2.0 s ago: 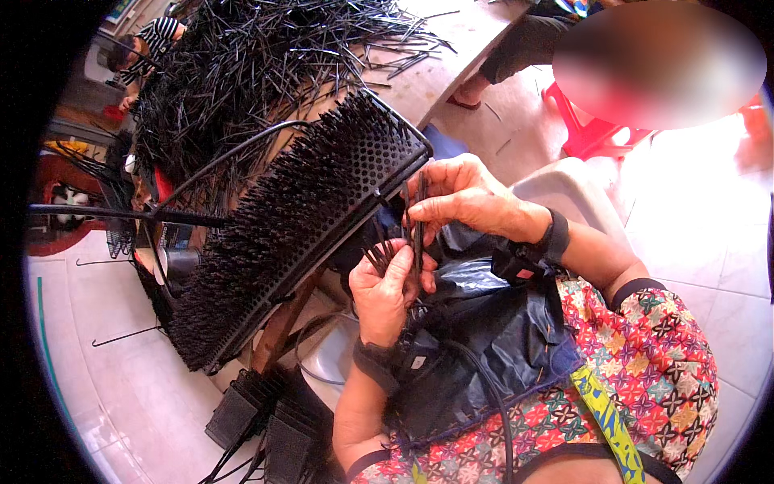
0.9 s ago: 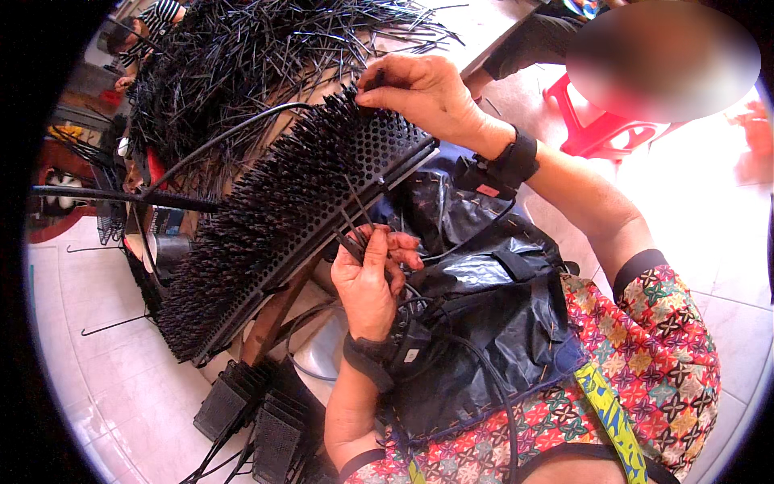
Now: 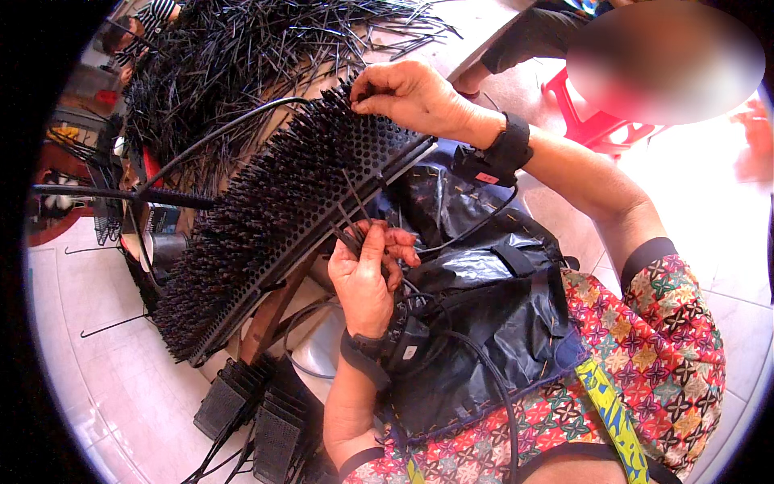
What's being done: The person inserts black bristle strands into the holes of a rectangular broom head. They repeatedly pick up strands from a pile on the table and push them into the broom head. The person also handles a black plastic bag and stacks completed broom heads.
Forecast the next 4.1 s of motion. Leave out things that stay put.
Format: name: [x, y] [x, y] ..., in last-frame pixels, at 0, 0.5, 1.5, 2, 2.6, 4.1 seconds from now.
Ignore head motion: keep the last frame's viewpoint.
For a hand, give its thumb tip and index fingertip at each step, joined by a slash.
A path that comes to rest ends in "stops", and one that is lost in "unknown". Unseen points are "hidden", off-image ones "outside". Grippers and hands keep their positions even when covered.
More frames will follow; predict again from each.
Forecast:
small bunch of black bristle strands: [357, 238] [358, 238] [360, 236] [363, 238] [368, 237] [380, 231]
left hand: [376, 225]/[383, 230] [377, 226]/[384, 229] [379, 228]/[387, 230] [377, 225]/[387, 226] [382, 227]/[392, 228] [395, 229]/[416, 224]
right hand: [359, 111]/[356, 101] [343, 109]/[346, 96] [347, 111]/[338, 97] [345, 103]/[325, 85] [340, 117]/[330, 100] [369, 109]/[365, 97]

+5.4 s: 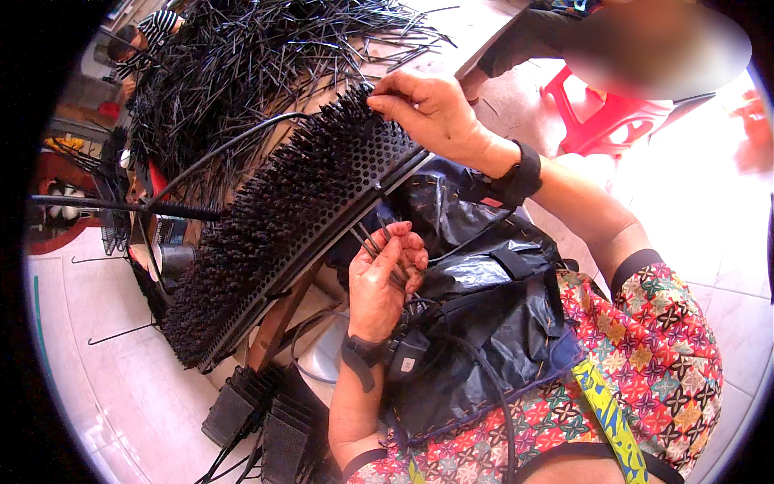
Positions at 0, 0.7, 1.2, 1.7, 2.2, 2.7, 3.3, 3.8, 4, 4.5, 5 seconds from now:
small bunch of black bristle strands: [377, 248] [388, 260] [395, 258] [406, 265] [418, 232] [403, 120] [383, 144] [381, 127] [383, 125] [390, 120] [391, 115]
left hand: [393, 236]/[408, 229] [389, 239]/[411, 234] [397, 245]/[412, 227] [402, 251]/[423, 237] [416, 252]/[436, 236] [399, 245]/[417, 226] stops
right hand: [375, 106]/[380, 99] [350, 142]/[358, 130] [337, 137]/[341, 123] [389, 241]/[405, 243] [405, 214]/[406, 213] [408, 105]/[406, 93] [389, 151]/[386, 140] [384, 124]/[384, 113] [380, 116]/[380, 109] [382, 101]/[382, 95] [387, 100]/[389, 92]

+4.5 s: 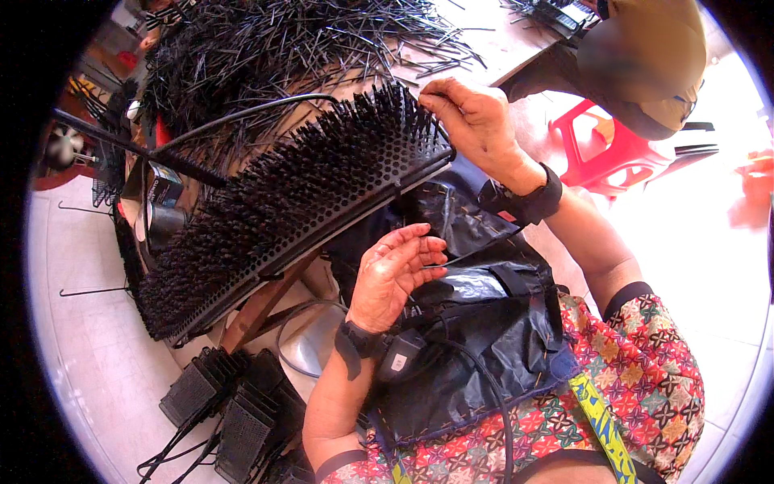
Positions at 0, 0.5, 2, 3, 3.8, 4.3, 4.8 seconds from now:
left hand: [411, 239]/[428, 228] [408, 239]/[426, 230] [404, 243]/[421, 231] [356, 223]/[377, 196] [294, 29]/[289, 33] [300, 81]/[271, 68] [310, 23]/[300, 34]
right hand: [424, 101]/[426, 95] [430, 101]/[433, 94] [411, 113]/[426, 109] [426, 127]/[445, 111] [505, 179]/[501, 164] [517, 188]/[513, 157] [523, 200]/[514, 161]

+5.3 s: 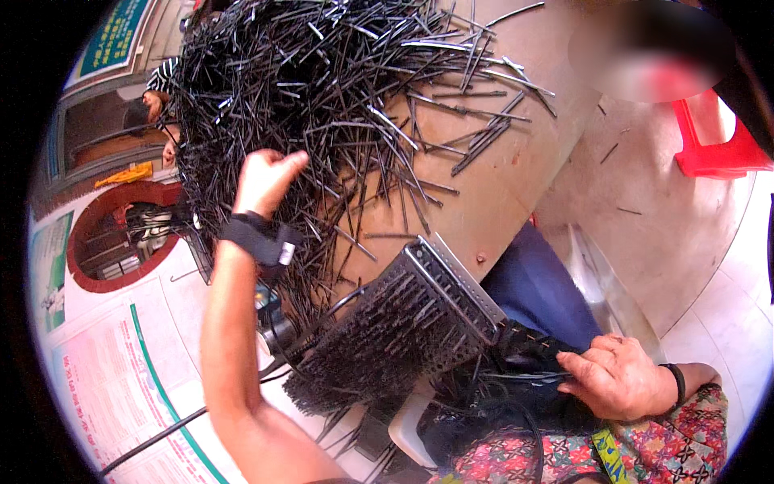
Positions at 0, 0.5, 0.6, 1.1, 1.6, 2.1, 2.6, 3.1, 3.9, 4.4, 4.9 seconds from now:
handful of black bristle strands: hidden hidden hidden hidden hidden hidden [328, 205] [251, 222] [339, 414] [362, 435] [379, 412]
left hand: [303, 154]/[290, 165] [329, 169]/[292, 162] [327, 167]/[293, 161] [319, 192]/[306, 181] [328, 241]/[291, 211] [386, 240]/[346, 183] [332, 226]/[323, 211] [236, 203]/[238, 206] [292, 401]/[305, 399] [332, 424]/[345, 422] [356, 398]/[368, 393]
right hand: [568, 390]/[568, 358] [570, 385]/[570, 349] [570, 384]/[570, 349] [565, 380]/[568, 348] [561, 381]/[563, 352] [561, 376]/[562, 345] [559, 376]/[561, 352] [562, 350]/[569, 334] [449, 471]/outside [446, 481]/outside [456, 408]/[468, 408]

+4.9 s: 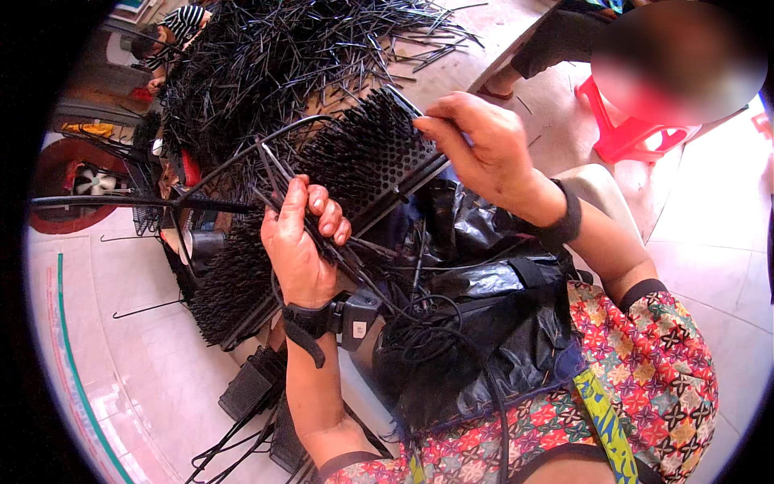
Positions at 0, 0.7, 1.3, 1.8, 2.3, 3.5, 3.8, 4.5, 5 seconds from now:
handful of black bristle strands: [310, 225] [227, 220] [181, 363] [373, 245] [408, 227] [393, 235] stops
left hand: [292, 182]/[309, 179] [207, 165]/[223, 162] [149, 302]/[171, 286] [385, 233]/[388, 232] [425, 225]/[423, 223] [405, 221]/[407, 221] [400, 220]/[407, 217] stops
right hand: [421, 129]/[434, 120] [373, 149]/[378, 140] [351, 161]/[349, 152] [383, 206]/[377, 186] [414, 187]/[419, 195] [425, 125]/[424, 116] [409, 126]/[413, 119] [388, 124]/[383, 116] [380, 167]/[389, 148]

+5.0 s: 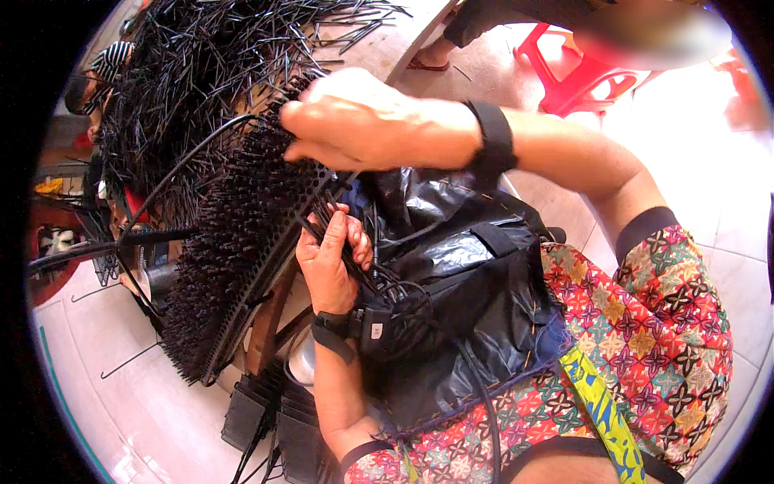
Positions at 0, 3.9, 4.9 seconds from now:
right hand: [305, 159]/[312, 136] outside [326, 174]/[322, 161]

